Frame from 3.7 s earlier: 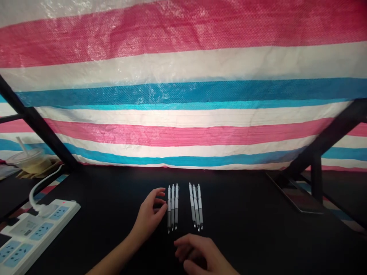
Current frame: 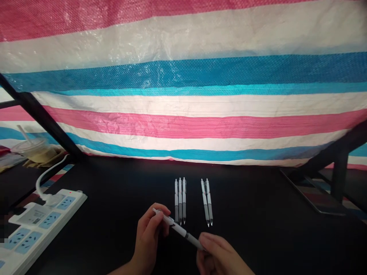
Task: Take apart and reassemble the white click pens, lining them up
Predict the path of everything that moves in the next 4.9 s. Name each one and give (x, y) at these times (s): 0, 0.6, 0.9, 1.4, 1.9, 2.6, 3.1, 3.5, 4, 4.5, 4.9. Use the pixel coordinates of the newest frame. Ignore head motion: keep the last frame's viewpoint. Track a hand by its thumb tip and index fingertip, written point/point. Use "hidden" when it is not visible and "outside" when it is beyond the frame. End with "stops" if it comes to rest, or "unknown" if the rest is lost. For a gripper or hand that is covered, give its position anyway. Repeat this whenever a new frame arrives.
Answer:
white click pen with grey grip: (181, 231) (180, 228) (177, 225) (178, 224) (180, 223) (181, 234) (180, 231) (180, 232) (180, 234) (180, 231) (180, 237)
left hand: (162, 209)/(168, 215) (156, 205)/(163, 210) (151, 202)/(158, 206) (150, 200)/(156, 204) (155, 203)/(161, 207) (165, 216)/(171, 223) (163, 214)/(169, 220) (164, 214)/(169, 220) (163, 214)/(169, 222) stops
right hand: (197, 234)/(201, 249) (201, 245)/(205, 245) (204, 244)/(208, 243) (209, 242)/(211, 241) (203, 237)/(209, 242) (196, 240)/(200, 252) (199, 232)/(197, 257) (198, 231)/(194, 249) (197, 235)/(191, 253) (197, 238)/(196, 256) (198, 237)/(208, 274)

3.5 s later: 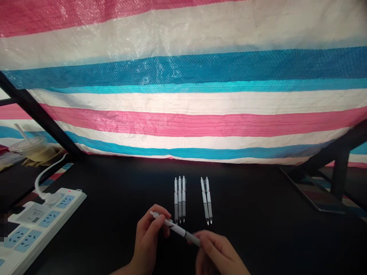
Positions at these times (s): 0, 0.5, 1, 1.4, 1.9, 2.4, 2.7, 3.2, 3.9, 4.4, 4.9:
white click pen with grey grip: (179, 231) (179, 232) (180, 229) (180, 236) (180, 224) (174, 218) (172, 221) (173, 223) (173, 217) (171, 214) (168, 209)
left hand: (163, 212)/(169, 219) (163, 213)/(169, 220) (163, 213)/(169, 219) (165, 215)/(169, 221) (174, 213)/(175, 209) (171, 203)/(169, 187) (171, 201)/(166, 186) (172, 202)/(168, 188) (172, 200)/(167, 186) (170, 196)/(164, 184) (171, 192)/(166, 180)
right hand: (198, 230)/(194, 248) (197, 233)/(191, 251) (197, 236)/(195, 254) (198, 235)/(207, 273) (193, 241)/(187, 262) (197, 236)/(183, 243) (198, 233)/(184, 237) (197, 235)/(184, 239) (196, 240)/(185, 243) stops

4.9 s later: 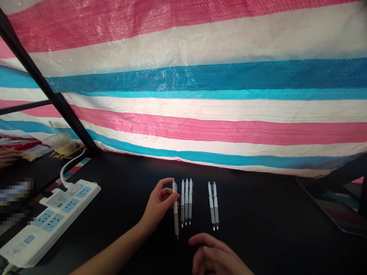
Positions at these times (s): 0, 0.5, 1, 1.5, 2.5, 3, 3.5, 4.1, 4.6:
white click pen with grey grip: (175, 209) (179, 203) stops
white click pen with grey grip: (211, 205) (211, 205) (211, 205) (211, 213) (196, 242) (190, 239) (187, 242) (186, 236) (186, 238)
left hand: (178, 193)/(174, 181) (181, 190)/(180, 177) (201, 258)/(216, 255) unknown
right hand: (202, 245)/(190, 245) (201, 249)/(190, 246) (213, 230)/(203, 217) (212, 240)/(203, 239) (222, 243)/(218, 248) (207, 237)/(200, 260) (210, 249)/(210, 268) (209, 248)/(209, 253) (209, 235)/(209, 253)

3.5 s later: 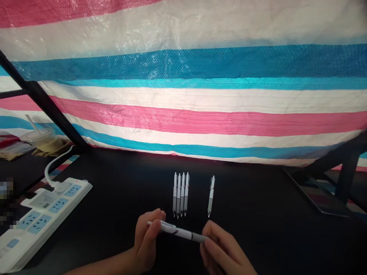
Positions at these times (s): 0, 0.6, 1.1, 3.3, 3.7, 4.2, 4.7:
left hand: (155, 219)/(159, 236) (155, 217)/(158, 229) (155, 217)/(157, 231) (163, 220)/(160, 233) (164, 219)/(164, 233) (162, 216)/(161, 233) (163, 210)/(159, 230)
right hand: (205, 239)/(205, 255) (204, 238)/(204, 241) (204, 225)/(204, 241) (202, 233)/(199, 234) (202, 235)/(198, 232) (199, 235)/(200, 242) (202, 231)/(197, 246)

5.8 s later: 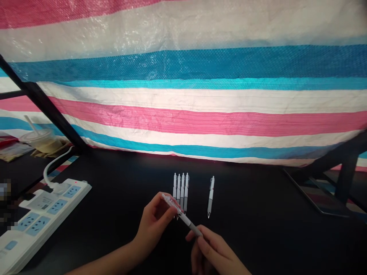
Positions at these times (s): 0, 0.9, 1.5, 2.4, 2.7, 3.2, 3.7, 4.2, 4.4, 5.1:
white click pen with grey grip: (183, 218) (171, 215) (171, 216) (170, 214) (170, 213) (170, 194) (172, 192) (168, 191) stops
white click pen with grey grip: (211, 197) (211, 197) (211, 197) (211, 197) (211, 197) (211, 197) (211, 197) (211, 197) (211, 199) (189, 231)
left hand: (176, 205)/(175, 203) (170, 195)/(167, 184) (168, 193)/(165, 183) (169, 192)/(165, 181) (169, 192)/(165, 181) (173, 178)/(172, 168) (172, 189)/(170, 187) (203, 274)/(185, 267) outside/(191, 272) (178, 230)/(178, 243)
right hand: (196, 232)/(186, 240) (194, 273)/(177, 234) stops

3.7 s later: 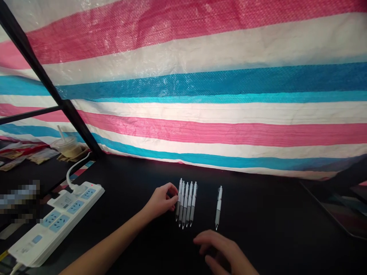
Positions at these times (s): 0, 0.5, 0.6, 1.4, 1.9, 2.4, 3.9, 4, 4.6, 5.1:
white click pen with grey grip: (218, 208) (218, 208) (218, 209) (195, 239) (190, 243) (189, 245) (190, 241) (189, 239) (192, 235) (191, 233)
left hand: (179, 197)/(177, 195) outside outside (185, 238)/(185, 252) (178, 239)/(181, 244) (174, 238)/(180, 239) (173, 238)/(179, 238) (173, 236)/(178, 249) (167, 231)/(175, 230) (166, 229)/(174, 233)
right hand: (207, 254)/(194, 241) (221, 224)/(209, 221) (217, 226)/(207, 225) (221, 241)/(225, 247) (204, 245)/(199, 260) (205, 256)/(199, 250) (213, 238)/(217, 254) (215, 239)/(218, 254) (225, 233)/(228, 249) (226, 232)/(229, 247)

